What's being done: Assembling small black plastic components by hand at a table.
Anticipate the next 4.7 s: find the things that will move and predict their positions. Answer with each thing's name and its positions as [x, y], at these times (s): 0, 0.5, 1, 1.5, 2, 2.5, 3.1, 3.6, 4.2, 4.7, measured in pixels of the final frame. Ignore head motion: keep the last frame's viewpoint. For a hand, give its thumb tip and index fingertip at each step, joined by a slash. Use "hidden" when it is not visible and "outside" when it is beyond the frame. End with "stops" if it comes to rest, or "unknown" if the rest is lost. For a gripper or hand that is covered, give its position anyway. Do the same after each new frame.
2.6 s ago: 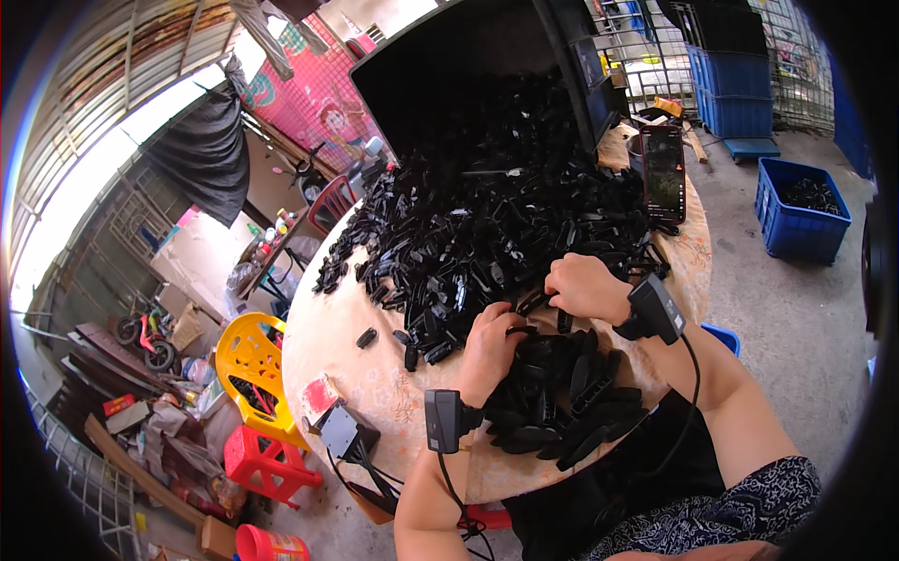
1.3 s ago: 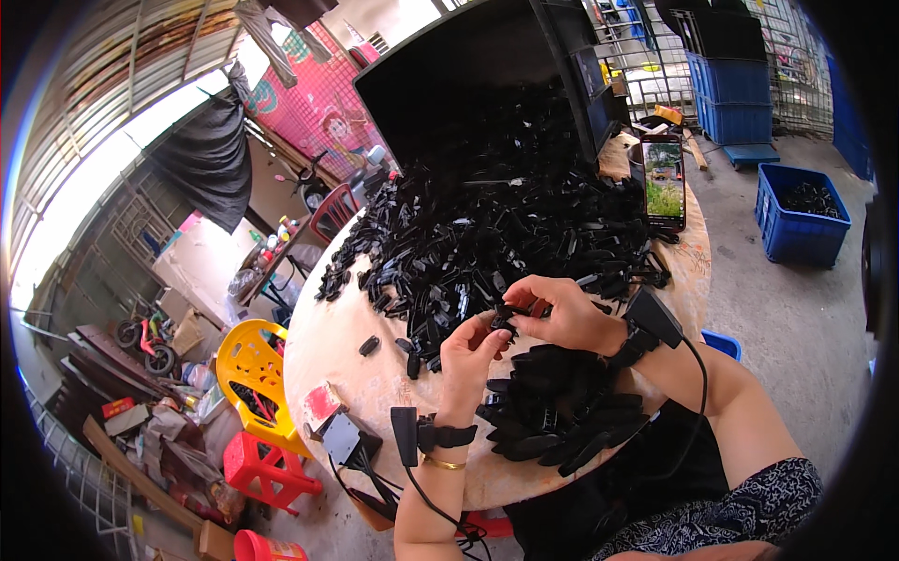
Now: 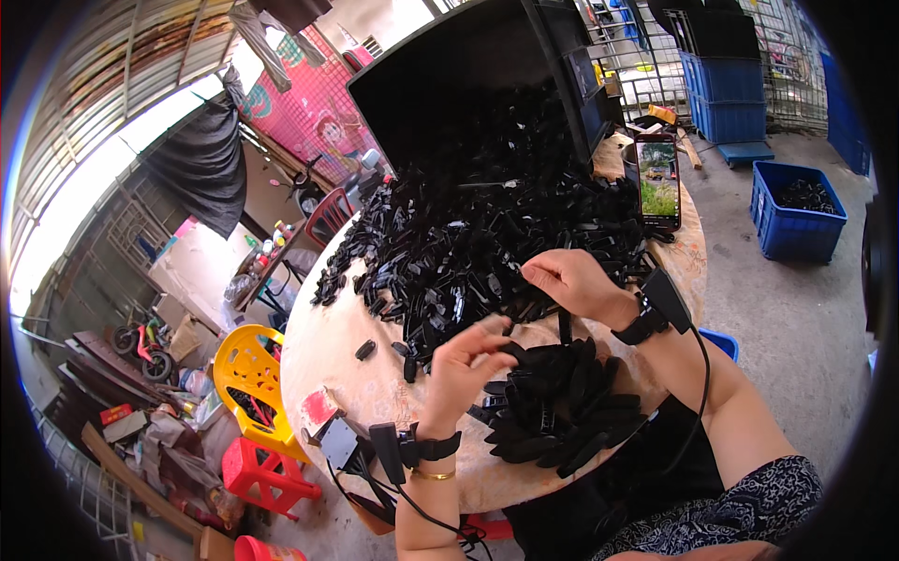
small black plastic part: hidden [471, 338] [490, 331] [490, 320] [493, 322] [501, 332] hidden hidden hidden hidden
small black plastic part: hidden hidden hidden hidden hidden hidden hidden [460, 341] [490, 320] [489, 320]
left hand: [510, 352]/[507, 328] [472, 346]/[469, 328] [494, 333]/[488, 320] [491, 333]/[483, 308] [493, 331]/[486, 310] [491, 338]/[488, 316] [528, 383]/[532, 357] [467, 348]/[451, 348] [498, 332]/[497, 314] [484, 329]/[482, 308]
right hand: [527, 278]/[528, 277] [538, 321]/[535, 310] [510, 330]/[505, 316] [505, 332]/[496, 309] [505, 337]/[497, 314] [502, 356]/[510, 337] [529, 313]/[520, 309] [514, 316]/[496, 298] [502, 322]/[501, 303] [505, 331]/[502, 313]

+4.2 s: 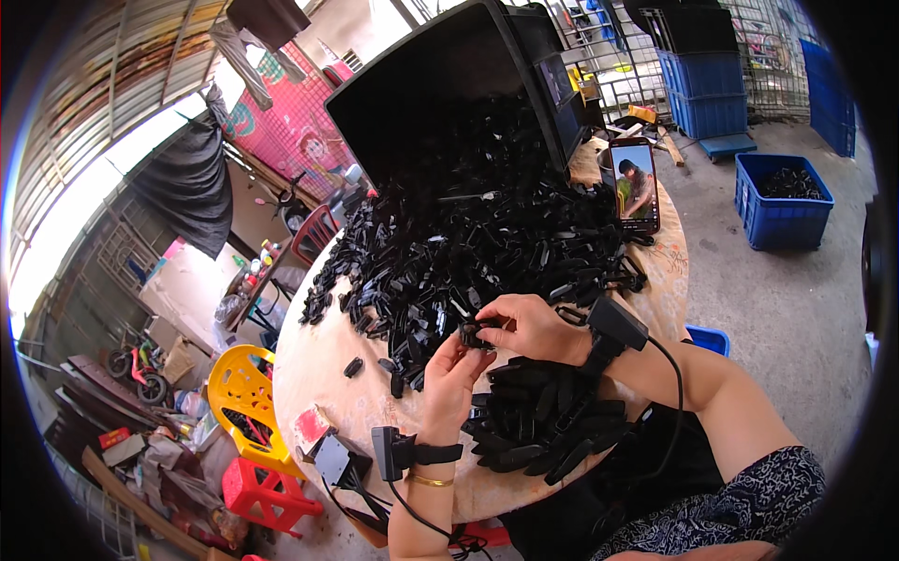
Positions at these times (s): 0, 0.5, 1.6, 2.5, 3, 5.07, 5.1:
small black plastic part: hidden hidden hidden hidden [427, 376] [478, 341] [480, 342]
left hand: [480, 345]/[479, 327] [467, 342]/[464, 322] [472, 350]/[466, 328] [468, 350]/[462, 335] [416, 365]/[401, 357] [460, 343]/[461, 320] [461, 343]/[463, 321]
right hand: [484, 336]/[481, 316] [486, 345]/[483, 327] [484, 367]/[486, 345] [506, 324]/[483, 299] [507, 313]/[495, 304] [481, 363]/[485, 342] [483, 367]/[486, 346]

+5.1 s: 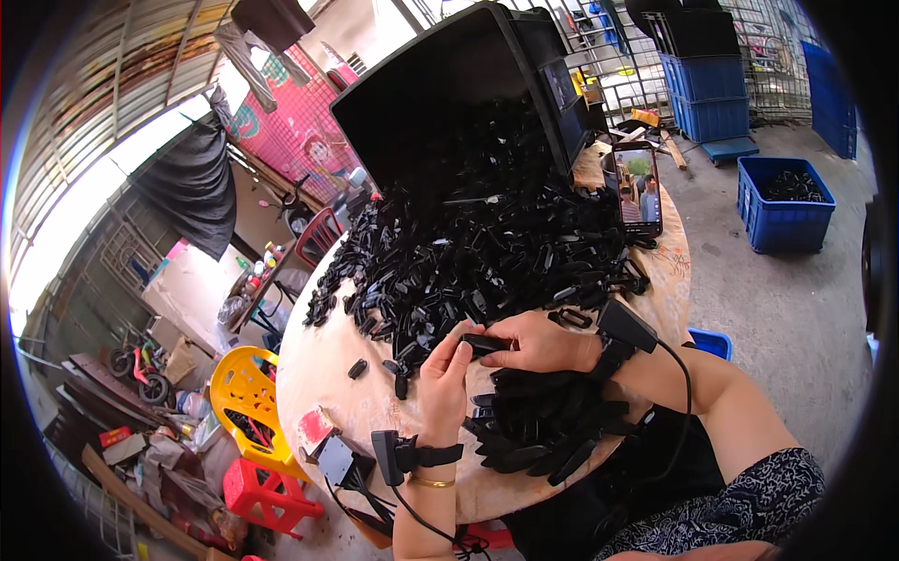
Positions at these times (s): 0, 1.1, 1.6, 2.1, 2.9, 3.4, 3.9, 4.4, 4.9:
small black plastic part: hidden [467, 354] [476, 339] [476, 335] [485, 345] hidden hidden hidden hidden
small black plastic part: hidden hidden hidden hidden hidden [436, 366] [449, 359] [476, 341] [475, 339]
left hand: [466, 345]/[468, 323] [462, 350]/[462, 339] [474, 351]/[472, 338] [471, 343]/[474, 331] [475, 350]/[473, 329] [546, 396]/[544, 367] [453, 365]/[444, 354] [478, 348]/[473, 328] [473, 347]/[468, 329]
right hand: [487, 369]/[490, 348] [512, 338]/[497, 337] [515, 333]/[512, 321] [492, 341]/[488, 326] [487, 367]/[495, 346] [494, 337]/[488, 333] [504, 340]/[496, 330] [494, 350]/[477, 331] [496, 346]/[478, 326]

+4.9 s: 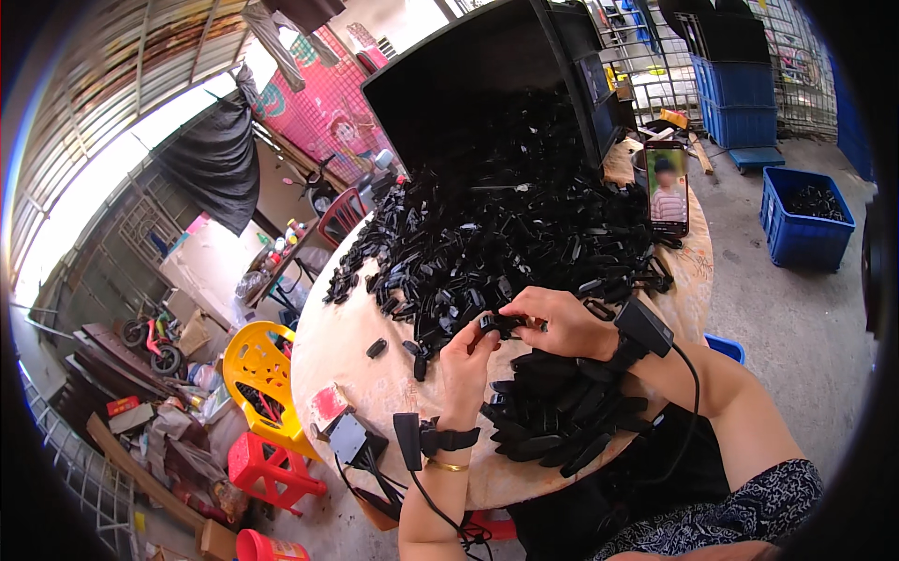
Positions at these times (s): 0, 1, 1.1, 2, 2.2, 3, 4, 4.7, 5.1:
small black plastic part: hidden hidden hidden [409, 351] [414, 349] [487, 328] [502, 327] [507, 328] hidden
left hand: [495, 333]/[491, 314] [489, 328]/[487, 309] [487, 328]/[486, 309] [503, 336]/[491, 324] [435, 355]/[410, 354] [485, 339]/[479, 321] [484, 327]/[486, 309] [493, 331]/[493, 313] [557, 370]/[562, 348]
right hand: [519, 333]/[503, 312] [507, 339]/[506, 316] [506, 340]/[507, 315] [524, 338]/[520, 326] [528, 335]/[519, 323] [520, 327]/[508, 314] [506, 334]/[511, 317] [506, 347]/[510, 328] [532, 332]/[531, 319]

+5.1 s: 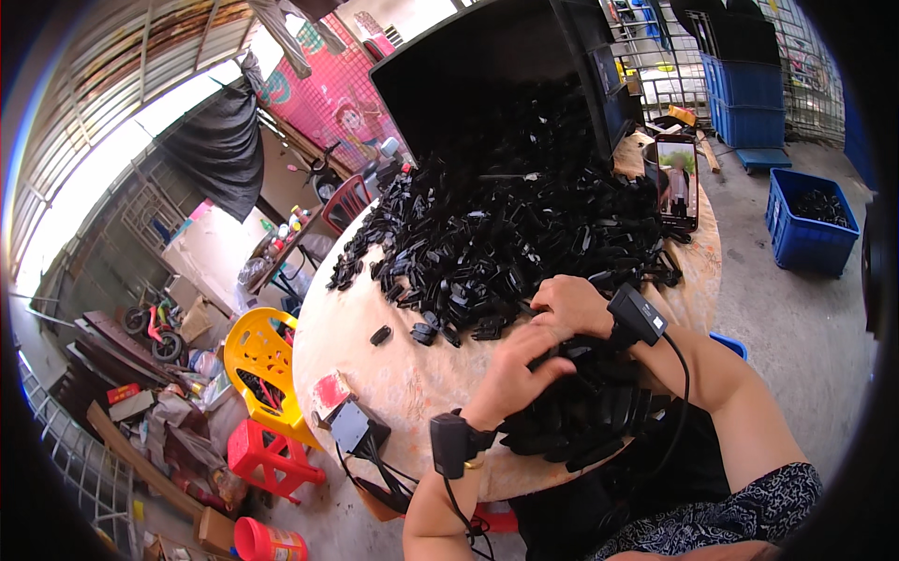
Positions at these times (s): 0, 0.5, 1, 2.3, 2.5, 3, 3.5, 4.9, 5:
small black plastic part: hidden hidden hidden hidden hidden [495, 322] [503, 323] [510, 311] [511, 317]
left hand: [565, 361]/[570, 339] [501, 336]/[492, 325] [500, 320]/[499, 299] [510, 322]/[498, 289] [517, 326]/[507, 298] [575, 381]/[579, 352] [504, 331]/[500, 314] [501, 320]/[497, 301] [507, 323]/[503, 304]
right hand: [539, 322]/[539, 310] [529, 314]/[517, 295] [521, 311]/[514, 305] [515, 331]/[505, 308] [516, 329]/[507, 306] [558, 279]/[548, 271] [548, 285]/[537, 275] [527, 305]/[512, 296] [523, 311]/[513, 305]

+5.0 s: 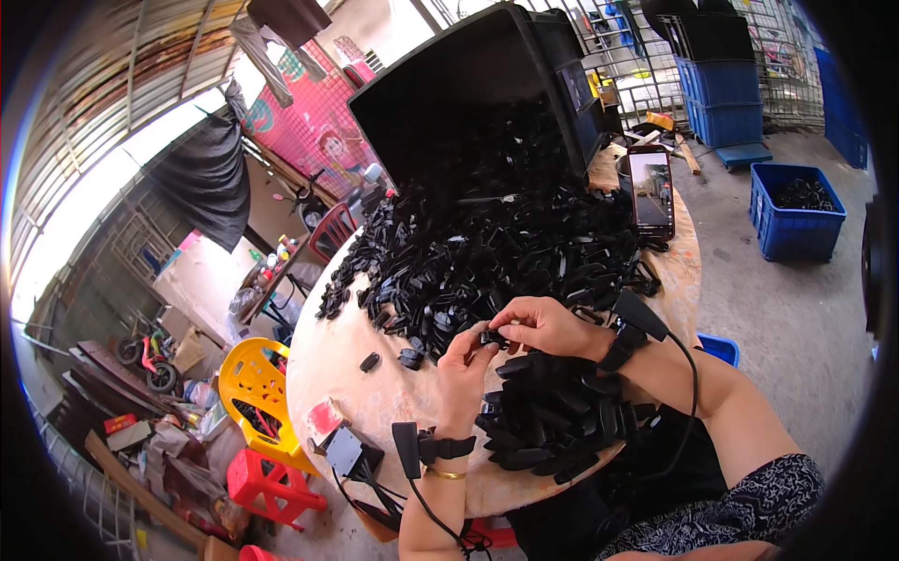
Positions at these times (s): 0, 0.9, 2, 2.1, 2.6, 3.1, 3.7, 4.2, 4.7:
right hand: [503, 332]/[493, 326] [499, 360]/[508, 347] [561, 304]/[560, 300] [564, 292]/[567, 285] [574, 314]/[573, 311] [513, 331]/[498, 324] [511, 324]/[502, 317] [510, 325]/[501, 320] [507, 331]/[501, 324]

